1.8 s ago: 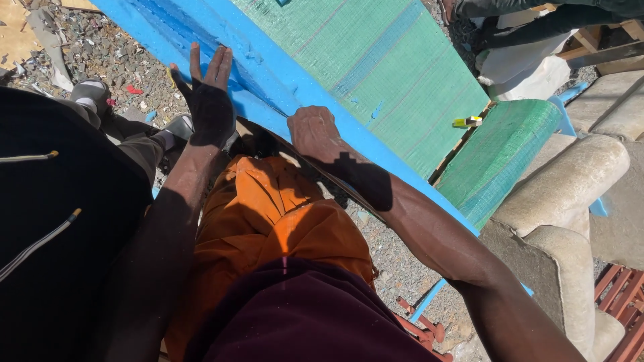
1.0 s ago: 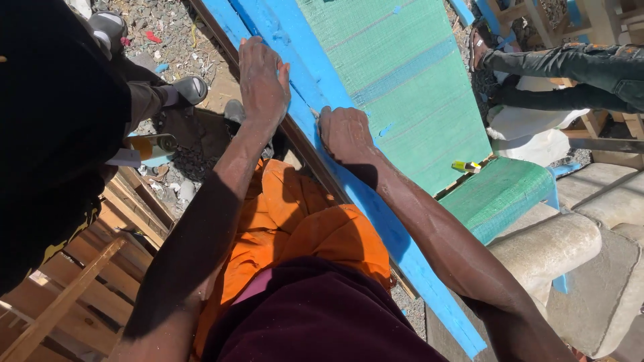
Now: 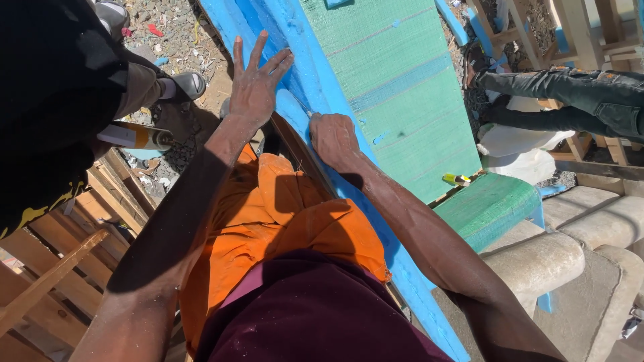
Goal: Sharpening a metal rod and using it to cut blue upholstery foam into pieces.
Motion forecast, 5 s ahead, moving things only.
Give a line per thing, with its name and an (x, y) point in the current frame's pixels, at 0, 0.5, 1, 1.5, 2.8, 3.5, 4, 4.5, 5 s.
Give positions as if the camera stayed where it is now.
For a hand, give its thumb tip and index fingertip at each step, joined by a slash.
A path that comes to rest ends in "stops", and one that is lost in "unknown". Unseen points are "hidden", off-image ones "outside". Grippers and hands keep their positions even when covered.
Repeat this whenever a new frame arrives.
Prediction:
long thin metal cutting blade: (307, 113) (323, 136) (324, 143) (339, 145) (335, 158) (348, 169) (349, 176) (350, 178) (363, 192)
long blue foam strip: (296, 113) (304, 124) (311, 132) (324, 136) (329, 165) (343, 168) (341, 174) (345, 178) (348, 182)
left hand: (271, 69)/(294, 54) (273, 70)/(297, 53) (265, 77)/(299, 57) (309, 88)/(303, 80) (308, 130)/(336, 121) (343, 149)/(335, 154) (323, 159)/(344, 143) (325, 164)/(349, 146) (324, 159)/(348, 141)
right hand: (325, 126)/(325, 138) (333, 148)/(338, 153) (337, 154)/(339, 170) (345, 157)/(349, 158) (353, 172)/(351, 181) (357, 179)/(360, 177) (361, 188)/(364, 191) (361, 191)/(364, 194) (373, 201)/(375, 204)

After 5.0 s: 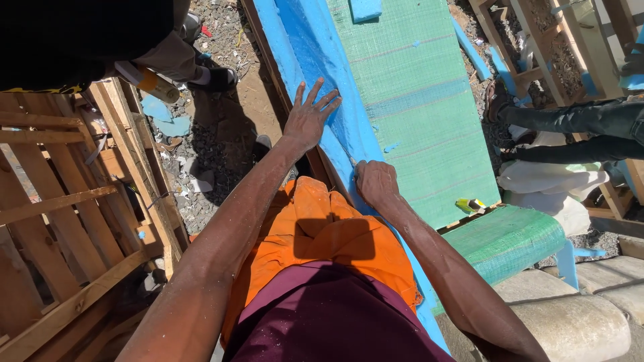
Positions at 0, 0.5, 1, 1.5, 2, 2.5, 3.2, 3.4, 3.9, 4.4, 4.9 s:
long thin metal cutting blade: (352, 161) (351, 161) (349, 162) (345, 165) (357, 183) (356, 189) (360, 206) (355, 194) (356, 196) (362, 219) (362, 218)
long blue foam strip: (336, 143) (332, 143) (339, 147) (345, 153) (342, 161) (339, 160) (340, 174) (351, 182) (357, 195) (358, 201) (356, 207)
left hand: (315, 115)/(340, 98) (315, 114)/(339, 98) (324, 112)/(328, 102) (336, 143)/(343, 132) (326, 149)/(344, 133) (324, 150)/(344, 134) (322, 149)/(343, 135) (347, 166)/(343, 161) (344, 191)/(359, 180) (340, 192)/(361, 178) (343, 189)/(366, 179)
right hand: (361, 171)/(363, 175) (355, 169)/(359, 174) (360, 170)/(358, 180) (357, 173)/(357, 184) (367, 190)/(368, 195) (364, 202)/(367, 205) (371, 219)/(369, 226) (361, 211)/(363, 214) (368, 210)/(368, 217) (371, 222)/(371, 232) (379, 233)/(374, 240)

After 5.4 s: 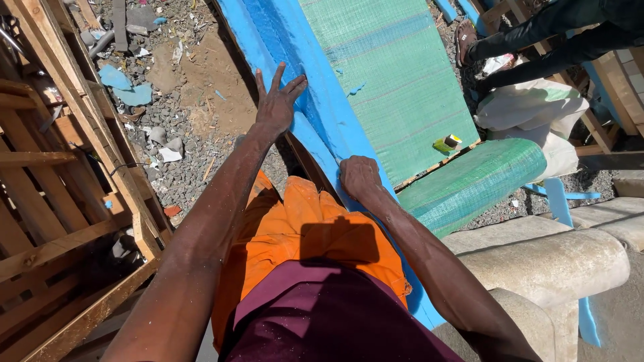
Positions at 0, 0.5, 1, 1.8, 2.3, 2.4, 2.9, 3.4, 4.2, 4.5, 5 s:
long thin metal cutting blade: (336, 158) (340, 159) (344, 166) (348, 184) (348, 185) (346, 181) (348, 184) (347, 182) (349, 190) (355, 197) (366, 206)
long blue foam strip: (306, 117) (304, 106) (298, 101) (298, 107) (301, 110) (302, 113) (302, 111) (306, 117) (303, 125) (304, 124) (309, 123)
left hand: (289, 101)/(308, 83) (334, 135)/(329, 132) (323, 144)/(335, 135) (312, 151)/(335, 135) (323, 147)/(330, 133) (338, 152)/(334, 139) (339, 167)/(345, 154) (334, 173)/(347, 160) (336, 171)/(349, 154) (333, 168)/(350, 152) (346, 165)/(342, 151)
right hand: (347, 169)/(350, 176) (345, 166)/(351, 173) (350, 173)/(354, 177) (353, 188)/(355, 190) (356, 193)/(361, 193) (354, 194)/(357, 192) (353, 191)/(358, 197) (355, 197)/(360, 201) (359, 199)/(363, 203) (366, 204)/(370, 207) (370, 208)/(376, 212)

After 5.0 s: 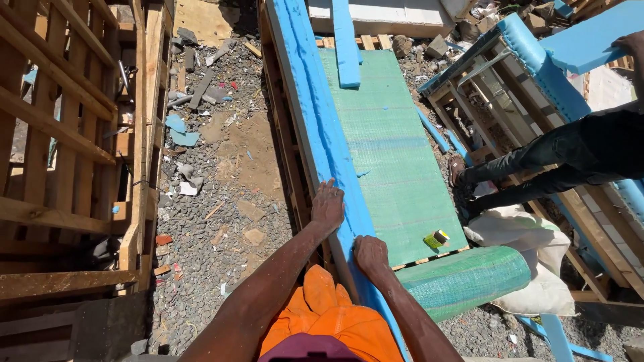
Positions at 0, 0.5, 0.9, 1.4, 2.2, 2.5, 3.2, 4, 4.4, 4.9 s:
long thin metal cutting blade: (354, 236) (354, 239) (358, 241) (360, 248) (359, 251) (354, 249) (359, 266) (370, 296) (369, 310) (363, 305)
long blue foam strip: (322, 157) (322, 155) (321, 159) (324, 164) (332, 179) (332, 179) (341, 197) (346, 225) (349, 247) (347, 246)
left hand: (344, 199)/(343, 187) (348, 217)/(350, 201) (345, 216)/(353, 204) (344, 217)/(354, 207) (360, 226)/(357, 218) (358, 228)/(360, 216) (350, 234)/(364, 221) (365, 251)/(358, 245) (346, 259)/(365, 256) (347, 258)/(367, 257)
right hand: (358, 238)/(362, 246) (357, 247)/(361, 252) (362, 247)/(366, 251) (365, 254)/(369, 258) (364, 259)/(367, 265) (361, 264)/(364, 268) (366, 282)/(367, 288) (375, 307)/(376, 312) (376, 312)/(376, 320) (372, 315)/(372, 326)

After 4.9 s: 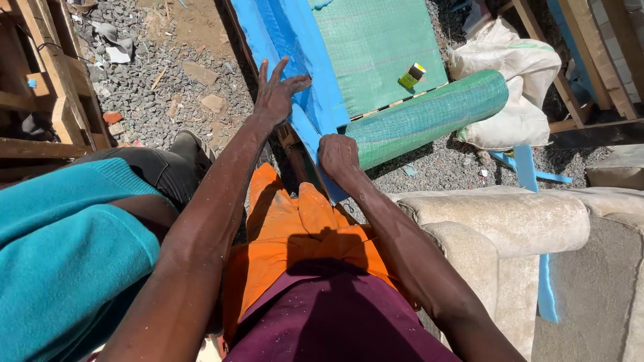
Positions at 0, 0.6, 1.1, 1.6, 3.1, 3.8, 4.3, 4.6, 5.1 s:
long thin metal cutting blade: (318, 135) (331, 151) (324, 146) (337, 168) (334, 189) (334, 183) (366, 219) (398, 215) outside
long blue foam strip: (288, 66) (284, 54) (292, 67) (280, 54) (278, 47) (269, 6) outside outside outside
left hand: (291, 82)/(314, 76) (300, 83)/(306, 80) (328, 122)/(321, 120) (328, 131)/(334, 120) (288, 133)/(326, 121) (295, 134)/(331, 117) (303, 140)/(331, 119) (300, 118)/(306, 109) outside
right hand: (328, 143)/(328, 153) (337, 161)/(337, 168) (332, 157)/(334, 162) (346, 182)/(350, 180) (354, 197)/(347, 192) (359, 196)/(350, 191) (365, 252)/(361, 260) (368, 231)/(358, 241) (334, 53)/(328, 76)

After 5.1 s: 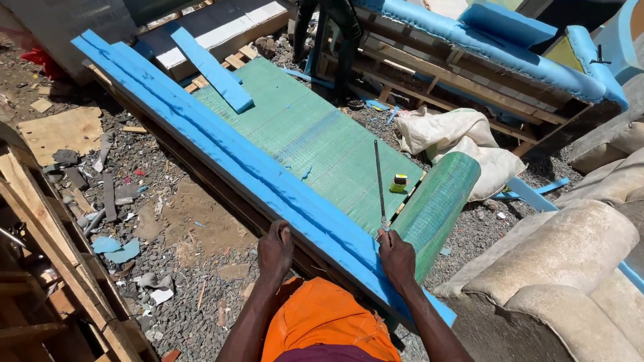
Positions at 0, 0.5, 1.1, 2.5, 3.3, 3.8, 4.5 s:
long thin metal cutting blade: (380, 187) (253, 143) (164, 104) (120, 70) (105, 57) (93, 52) (146, 91)
long blue foam strip: (245, 173) (245, 173) (245, 173) (134, 79) (129, 80) (125, 81) (153, 106)
left hand: (282, 230)/(287, 229) (217, 212)/(214, 222) (153, 179)/(143, 176) (90, 45)/(91, 40) (87, 50)/(98, 40) (82, 47)/(98, 38) (101, 65)/(111, 56)
right hand: (383, 232)/(385, 247) (274, 178)/(279, 193) (185, 129)/(196, 144) (124, 72)/(133, 78) (111, 51)/(118, 59) (109, 43)/(114, 55) (161, 83)/(162, 95)

